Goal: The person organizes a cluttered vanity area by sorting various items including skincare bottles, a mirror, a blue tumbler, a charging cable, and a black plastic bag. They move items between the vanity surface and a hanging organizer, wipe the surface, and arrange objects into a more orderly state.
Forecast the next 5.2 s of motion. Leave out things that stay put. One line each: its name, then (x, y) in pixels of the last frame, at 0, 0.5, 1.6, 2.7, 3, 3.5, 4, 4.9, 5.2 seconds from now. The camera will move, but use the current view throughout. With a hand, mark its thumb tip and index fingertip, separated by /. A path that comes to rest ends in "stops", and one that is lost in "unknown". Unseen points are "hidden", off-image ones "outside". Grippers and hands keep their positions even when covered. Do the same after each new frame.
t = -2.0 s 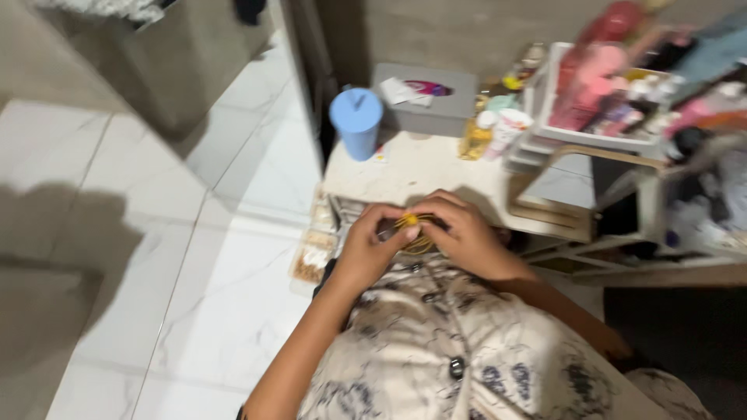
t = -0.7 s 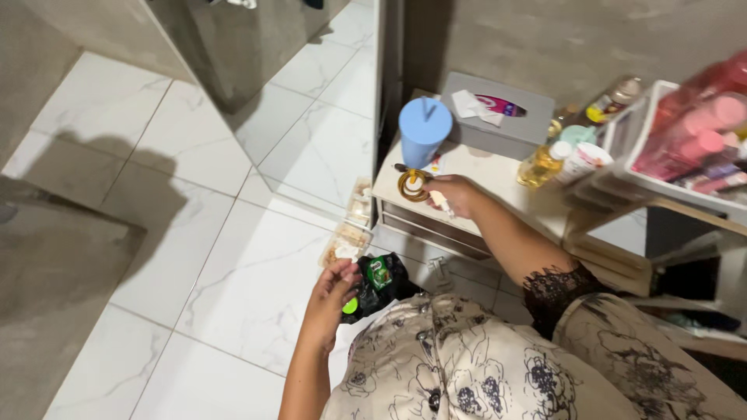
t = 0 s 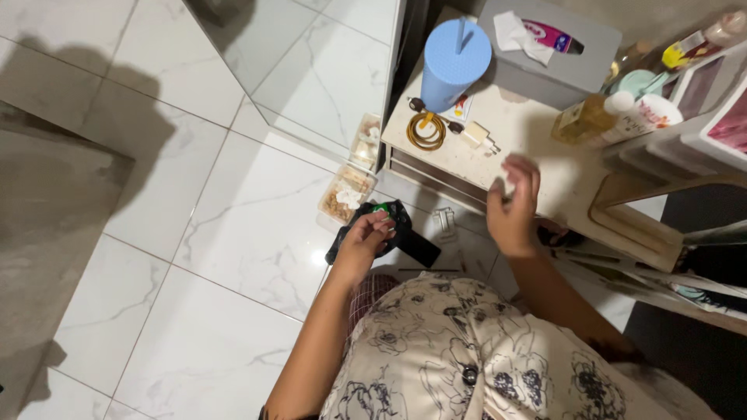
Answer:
green Milo sachet: (383, 211) (378, 212) (539, 143) (489, 93) stops
yellow bottle with green cap: (349, 246) (349, 246) (349, 246) (349, 246) (345, 250) (349, 249) (503, 306) hidden hidden
left hand: (382, 227)/(386, 216) (378, 224)/(376, 218) (359, 251)/(360, 243) (364, 262)/(363, 257) (360, 259)/(345, 238) (353, 245)/(347, 236) (452, 287)/(445, 257) (453, 264)/(452, 241) (501, 272)/(511, 249)
right hand: (496, 182)/(502, 165) (427, 247)/(425, 240) (540, 157)/(556, 144) (495, 104)/(505, 91) (476, 166)/(478, 160) (400, 265)/(397, 257) (482, 293)/(497, 271) outside outside

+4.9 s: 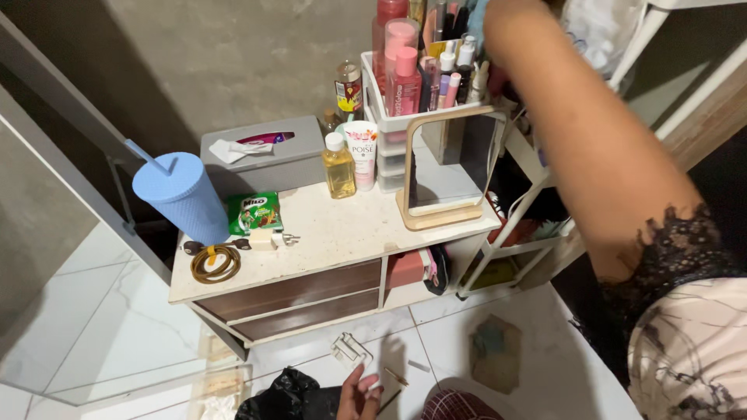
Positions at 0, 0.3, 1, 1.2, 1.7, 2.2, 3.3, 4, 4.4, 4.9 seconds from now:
black plastic bag: (284, 399) (284, 399) (284, 399) (284, 399) outside outside (280, 367) stops
left hand: (377, 385)/(360, 361) (398, 341)/(388, 311) (350, 381)/(343, 364) outside outside outside (374, 194)/(357, 163) (308, 261)/(312, 243) (286, 298)/(291, 280) (289, 386)/(291, 370)

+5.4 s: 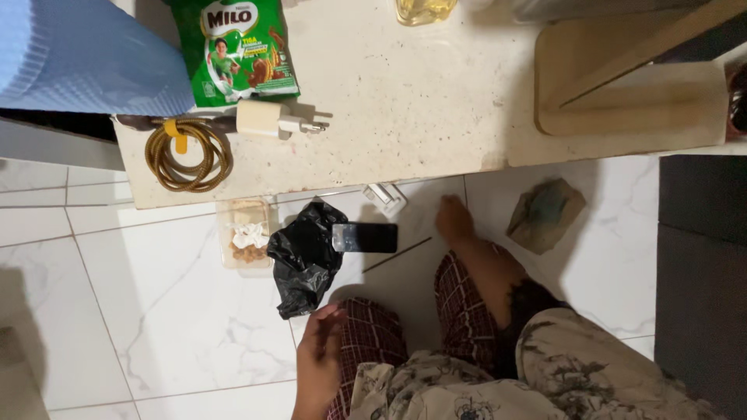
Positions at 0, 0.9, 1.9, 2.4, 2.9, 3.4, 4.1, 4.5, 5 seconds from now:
thin black stick: (397, 254) (389, 265) (364, 157) outside outside stops
small makeup brush: hidden hidden (548, 250) (702, 155) outside hidden hidden hidden hidden
left hand: (334, 331)/(333, 311) (348, 325)/(350, 304) (409, 252)/(393, 229) outside outside outside/(226, 336) (253, 400)/(285, 313) (276, 384)/(306, 315) (267, 377)/(291, 314)
right hand: (442, 206)/(442, 200) (417, 259)/(418, 252) (560, 286)/(550, 273) (607, 287)/(598, 273) unknown

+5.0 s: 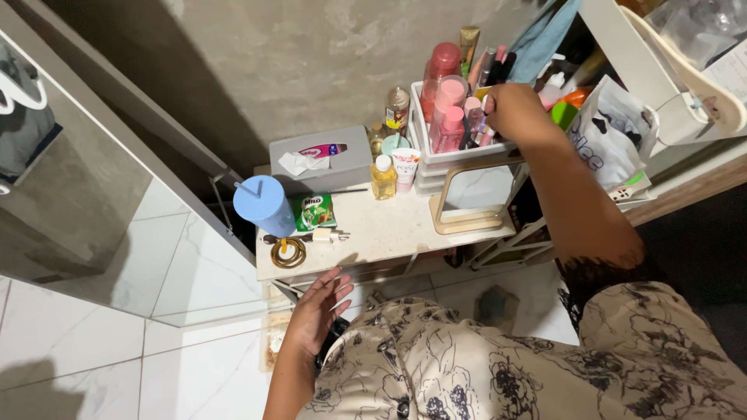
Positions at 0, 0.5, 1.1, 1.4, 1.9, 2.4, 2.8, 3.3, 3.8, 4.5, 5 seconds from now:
black plastic bag: (333, 336) (333, 336) (333, 336) (333, 336) (333, 336) (333, 336) (279, 351) (286, 334) (306, 305) (297, 341) outside
black smartphone: (371, 348) (371, 348) (371, 348) (371, 348) (371, 348) (371, 348) (371, 348) (361, 348) (350, 356) (417, 255) (410, 223)
left hand: (331, 283)/(339, 270) (331, 286)/(340, 273) (332, 287)/(339, 275) (328, 288)/(336, 275) (326, 292)/(333, 281) (292, 340)/(302, 330) (319, 374)/(314, 363) (314, 382)/(309, 380) (297, 378)/(295, 371) (290, 356)/(291, 364) (275, 326)/(281, 331)
right hand: (491, 119)/(490, 113) (517, 111)/(515, 108) (492, 107)/(495, 98) (488, 121)/(491, 108) (502, 116)/(502, 108) (355, 331)/(343, 317) (401, 362)/(404, 354) (370, 352)/(367, 342) (356, 350)/(354, 342) (421, 258)/(419, 236) (400, 259)/(411, 224)

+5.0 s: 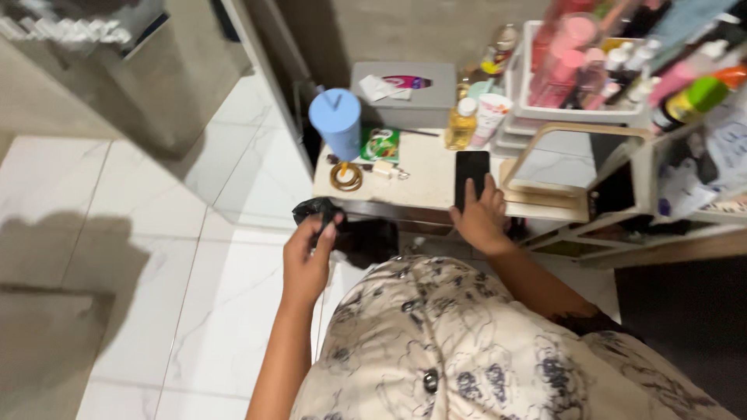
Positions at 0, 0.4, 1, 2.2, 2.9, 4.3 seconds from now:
black plastic bag: (356, 236) (343, 249) (339, 227) (382, 221) (319, 264) (326, 243)
left hand: (333, 227)/(336, 233) (323, 222)/(330, 225) (302, 267)/(338, 240) (342, 275)/(348, 231) (315, 292)/(310, 268) (287, 281)/(286, 275)
right hand: (451, 212)/(471, 181) (444, 217)/(468, 179) (334, 256)/(328, 249) (388, 227)/(384, 221) (385, 154)/(404, 146) (433, 214)/(419, 215)

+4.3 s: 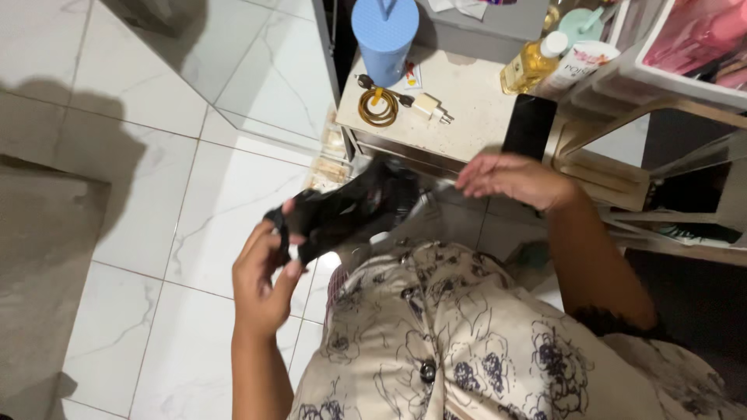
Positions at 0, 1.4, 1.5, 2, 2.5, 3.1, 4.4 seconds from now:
black plastic bag: (350, 210) (245, 211) (241, 211) (242, 267) (272, 243) (300, 220) (351, 179)
clear plastic snack container: (328, 175) (328, 175) (328, 175) (328, 175) (318, 171) (313, 254) (332, 200)
white folding phone stand: hidden (418, 203) (418, 203) (418, 203) (418, 203) (421, 186) (508, 112)
crumpled white tissue: hidden hidden hidden (321, 196) (359, 195) (409, 194) hidden
left hand: (302, 259)/(300, 246) (203, 253)/(209, 254) (199, 253)/(200, 247) (226, 290)/(204, 282) unknown
right hand: (478, 181)/(460, 178) (423, 116)/(417, 109) (388, 162)/(383, 157) (330, 209)/(328, 210) (335, 181)/(340, 187) (398, 199)/(408, 188) (474, 141)/(510, 99)

